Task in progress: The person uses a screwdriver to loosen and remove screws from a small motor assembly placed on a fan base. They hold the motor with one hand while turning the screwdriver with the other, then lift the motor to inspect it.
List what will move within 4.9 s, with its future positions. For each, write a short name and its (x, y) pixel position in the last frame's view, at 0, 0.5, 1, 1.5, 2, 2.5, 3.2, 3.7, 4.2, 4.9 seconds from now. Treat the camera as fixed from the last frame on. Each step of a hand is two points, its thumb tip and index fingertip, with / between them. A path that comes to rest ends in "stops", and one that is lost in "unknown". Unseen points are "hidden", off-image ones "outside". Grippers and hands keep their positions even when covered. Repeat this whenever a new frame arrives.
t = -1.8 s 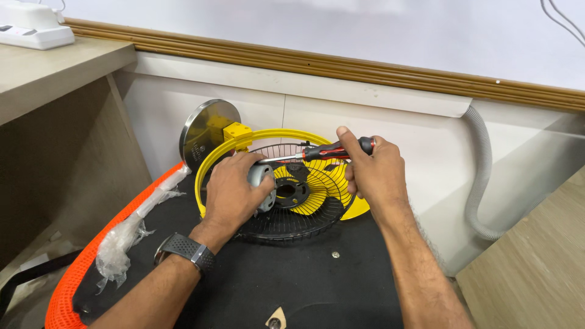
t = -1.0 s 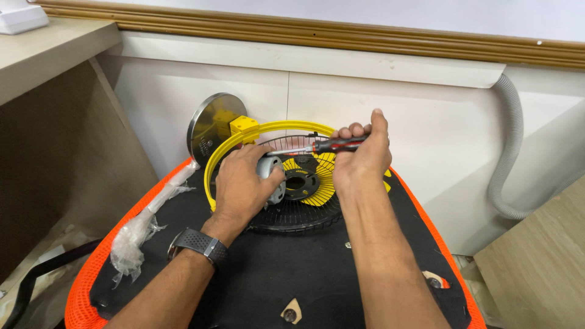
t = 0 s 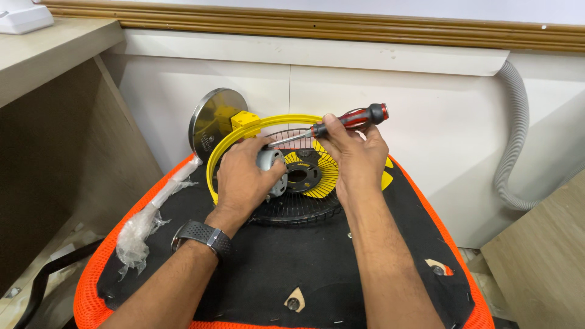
red and black screwdriver: (331, 127) (331, 126) (331, 125) (328, 129) (329, 135) (329, 135) (330, 135) (328, 139) (329, 135) (330, 139)
left hand: (280, 161)/(269, 143) (280, 163)/(271, 141) (278, 164)/(255, 138) (278, 166)/(260, 144) (281, 166)/(248, 147) (282, 167)/(249, 149) (282, 167)/(249, 147) (281, 166)/(250, 149) (281, 166)/(252, 148) (282, 166)/(255, 149)
right hand: (332, 121)/(344, 119) (336, 119)/(345, 118) (332, 119)/(343, 119) (325, 123)/(337, 123) (328, 128)/(338, 128) (335, 132)/(347, 125) (337, 132)/(350, 128) (335, 138)/(349, 128) (333, 130)/(345, 131) (332, 125)/(338, 133)

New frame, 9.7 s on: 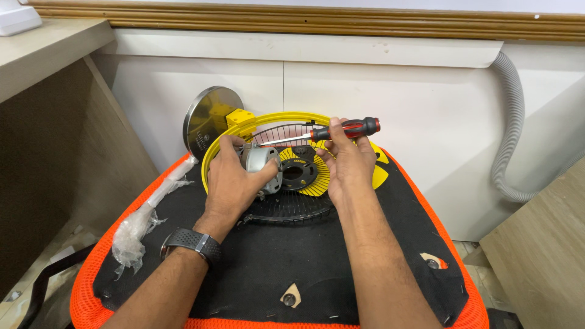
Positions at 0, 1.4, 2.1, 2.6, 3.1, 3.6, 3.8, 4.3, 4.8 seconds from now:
right hand: (333, 125)/(338, 126) (327, 125)/(336, 121) (325, 126)/(335, 126) (321, 124)/(328, 128) (319, 123)/(328, 124) (319, 127)/(332, 123) (318, 126)/(326, 122) (321, 127)/(326, 121) (326, 121)/(328, 119)

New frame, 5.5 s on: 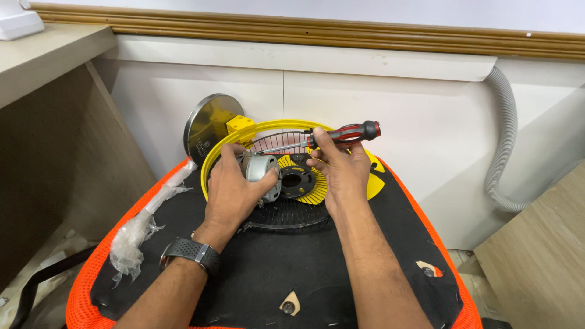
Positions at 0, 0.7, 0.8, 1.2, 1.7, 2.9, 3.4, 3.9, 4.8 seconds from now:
red and black screwdriver: (323, 140) (322, 141) (322, 141) (321, 140) (321, 137) (335, 143) (331, 135) (325, 95) (331, 87)
small silver fan motor: (260, 177) (259, 179) (260, 178) (258, 178) (258, 174) (254, 177) (249, 163) (273, 170) (280, 158)
left hand: (275, 173)/(241, 153) (276, 171)/(242, 151) (275, 172)/(238, 153) (276, 169)/(242, 153) (276, 174)/(245, 147) (276, 189)/(243, 154) (262, 162)/(233, 132) (282, 163)/(262, 157) (275, 130)/(266, 145)
right hand: (319, 133)/(329, 136) (320, 134)/(326, 132) (321, 135)/(327, 132) (321, 140)/(331, 134) (329, 137)/(335, 129) (352, 134)/(348, 139) (331, 129)/(335, 122) (322, 68)/(329, 89) (324, 63)/(335, 78)

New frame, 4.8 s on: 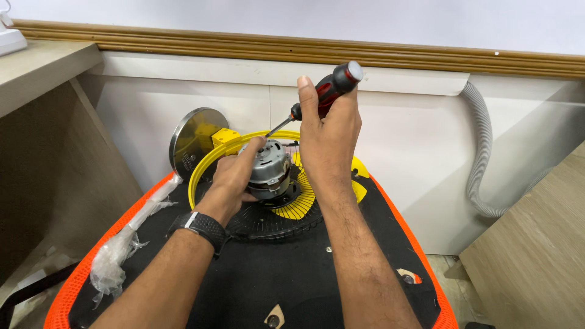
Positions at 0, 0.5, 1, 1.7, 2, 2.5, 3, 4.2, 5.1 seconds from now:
red and black screwdriver: (311, 103) (306, 104) (297, 82) (299, 93) (296, 93) (296, 93) (295, 95) (291, 87) (295, 92)
small silver fan motor: (266, 170) (266, 165) (275, 168) (281, 172) (280, 171) (280, 172) (279, 171) stops
left hand: (261, 143)/(253, 158) (257, 133)/(255, 139) (295, 172)/(268, 147) (294, 171)/(275, 155) (292, 168)/(281, 153) (292, 170)/(280, 156) (292, 168)/(278, 152) (289, 165)/(274, 145) (289, 163)/(270, 144)
right hand: (304, 82)/(315, 95) (301, 84)/(311, 95) (286, 60)/(301, 65) (287, 75)/(301, 76) (283, 73)/(297, 76) (283, 75)/(296, 75) (283, 77)/(298, 76) (282, 90)/(294, 78) (280, 94)/(298, 75)

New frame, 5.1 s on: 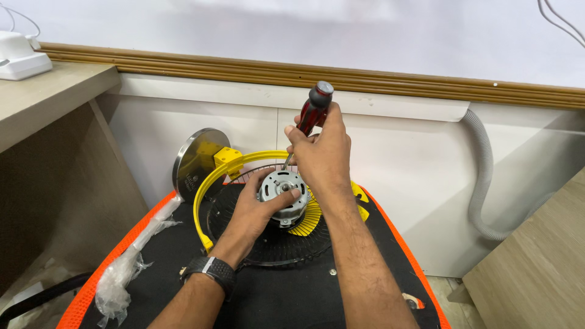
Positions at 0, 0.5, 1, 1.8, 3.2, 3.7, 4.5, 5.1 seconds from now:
red and black screwdriver: (304, 126) (306, 125) (306, 127) (308, 127) (308, 132) (316, 132) stops
right hand: (290, 128)/(308, 111) (298, 126)/(311, 106) (300, 127)/(313, 112) (304, 128)/(318, 112) (298, 132)/(317, 125) (305, 130)/(326, 117) (314, 132)/(329, 112) (311, 129)/(326, 113)

